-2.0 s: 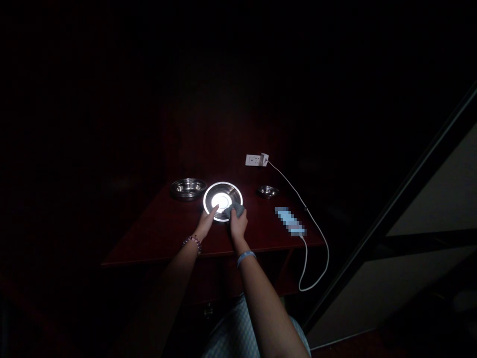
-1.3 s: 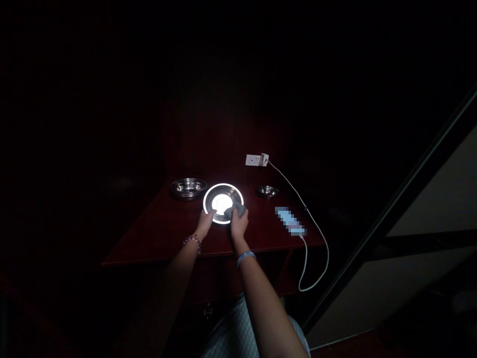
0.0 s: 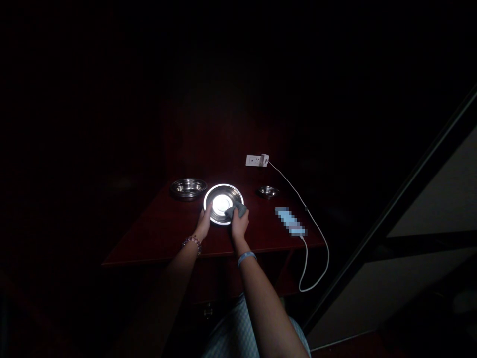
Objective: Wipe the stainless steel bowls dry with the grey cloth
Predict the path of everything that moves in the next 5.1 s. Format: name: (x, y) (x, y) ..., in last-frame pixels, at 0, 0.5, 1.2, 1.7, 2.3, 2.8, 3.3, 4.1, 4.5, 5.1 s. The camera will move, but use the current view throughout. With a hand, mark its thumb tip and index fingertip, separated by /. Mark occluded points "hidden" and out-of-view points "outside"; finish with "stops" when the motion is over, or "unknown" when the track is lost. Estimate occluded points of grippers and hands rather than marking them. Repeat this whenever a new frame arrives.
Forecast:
left hand: (211, 201)/(215, 202) (216, 202)/(216, 199) (217, 209)/(215, 202) (216, 209)/(215, 204) (218, 205)/(217, 202) (226, 212)/(224, 207) (221, 211)/(219, 205) (221, 206)/(220, 202) (226, 211)/(224, 205) (215, 204)/(215, 202)

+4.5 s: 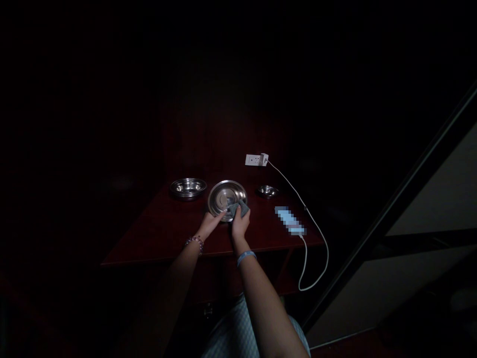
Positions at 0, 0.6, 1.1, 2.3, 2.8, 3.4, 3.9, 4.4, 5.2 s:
left hand: (226, 210)/(224, 205) (215, 204)/(215, 201) (218, 205)/(216, 200) (215, 209)/(213, 205) (217, 206)/(215, 200) (222, 206)/(220, 202) (227, 211)/(225, 205) (225, 212)/(223, 207) unknown

